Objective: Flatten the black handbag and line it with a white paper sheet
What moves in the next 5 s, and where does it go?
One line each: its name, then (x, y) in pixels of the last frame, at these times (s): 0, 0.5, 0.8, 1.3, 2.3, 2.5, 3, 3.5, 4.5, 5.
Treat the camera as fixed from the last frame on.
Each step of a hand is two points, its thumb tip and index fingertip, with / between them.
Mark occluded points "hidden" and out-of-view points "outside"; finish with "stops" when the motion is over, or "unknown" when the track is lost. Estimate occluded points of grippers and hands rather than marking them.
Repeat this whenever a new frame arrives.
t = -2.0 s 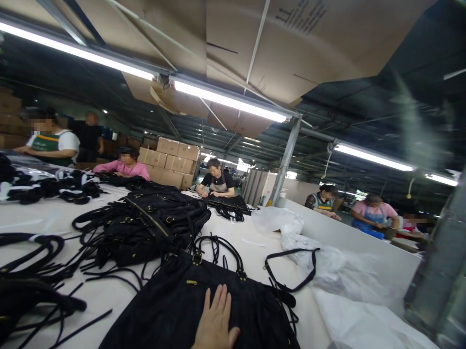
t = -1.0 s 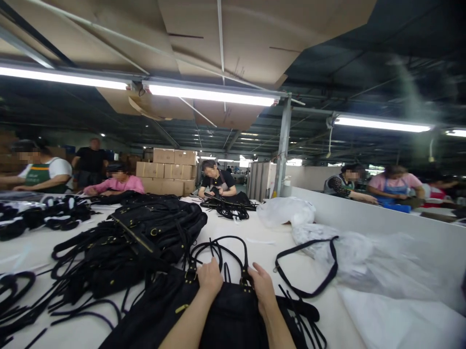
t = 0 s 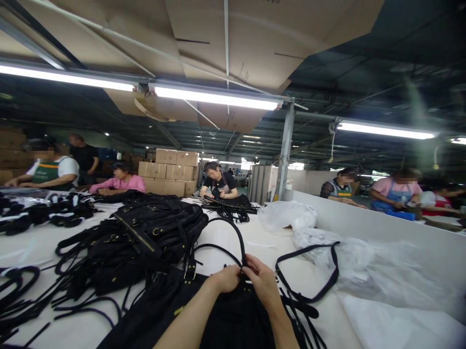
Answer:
black handbag: (211, 318) (202, 319) (203, 309) (220, 314) (227, 329) (226, 332) (229, 331) (193, 328) (193, 327) (202, 323)
small white tie strip: hidden hidden hidden hidden hidden hidden outside outside (216, 282) (213, 284)
left hand: (243, 281)/(247, 281) (227, 298)/(228, 287) (227, 301)/(229, 293) (223, 253)/(223, 251) (215, 279)/(215, 272) (217, 279)/(216, 272) (218, 280)/(217, 274) (222, 278)/(220, 281) (207, 283)/(219, 277) unknown
right hand: (244, 266)/(242, 254) (238, 271)/(239, 269) (239, 261)/(237, 259) (251, 296)/(244, 290) outside outside outside unknown

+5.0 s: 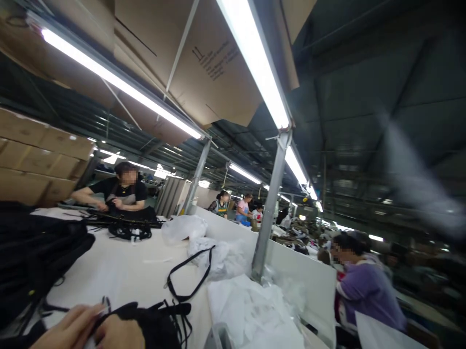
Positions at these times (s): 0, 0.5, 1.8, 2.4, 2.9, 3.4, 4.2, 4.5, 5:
small white tie strip: (94, 320) (94, 322) (71, 338) (78, 300) (83, 303) stops

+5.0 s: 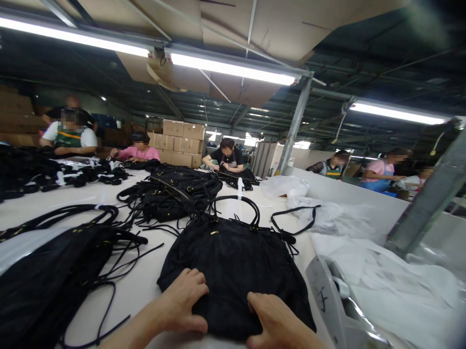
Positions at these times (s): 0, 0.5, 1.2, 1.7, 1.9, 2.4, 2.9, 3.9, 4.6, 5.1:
black handbag: (229, 273) (232, 273) (230, 262) (232, 256) (231, 257) (231, 255) (228, 256) stops
left hand: (204, 327)/(203, 301) (194, 259)/(186, 272) (195, 245)/(192, 252) (214, 244)/(211, 252) (237, 261)/(230, 260) (231, 260)/(230, 259) (257, 277)/(249, 262) (254, 280)/(253, 288) (250, 297)/(248, 299) (254, 303)/(270, 293)
right hand: (256, 344)/(254, 320) (266, 335)/(276, 318) (259, 282)/(267, 275) (234, 278)/(243, 264) (237, 275)/(244, 260) (249, 269)/(260, 267) (253, 269)/(257, 268) (287, 304)/(275, 287) (299, 321)/(277, 303) (295, 305)/(280, 304)

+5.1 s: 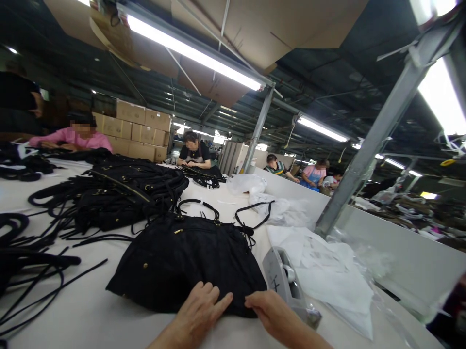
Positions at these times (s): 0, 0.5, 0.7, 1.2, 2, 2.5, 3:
black handbag: (191, 267) (196, 267) (198, 267) (200, 268) (205, 267) (196, 271) (199, 272)
left hand: (218, 309)/(233, 295) (223, 313)/(221, 312) (198, 289)/(201, 281) (137, 281)/(145, 273) (113, 286)/(119, 296) (99, 317)/(106, 328) (175, 245)/(183, 237)
right hand: (256, 302)/(243, 303) (201, 263)/(197, 255) (201, 270)/(196, 260) (198, 278)/(194, 262) (193, 285)/(190, 270) (187, 303)/(186, 270) (186, 310)/(182, 275)

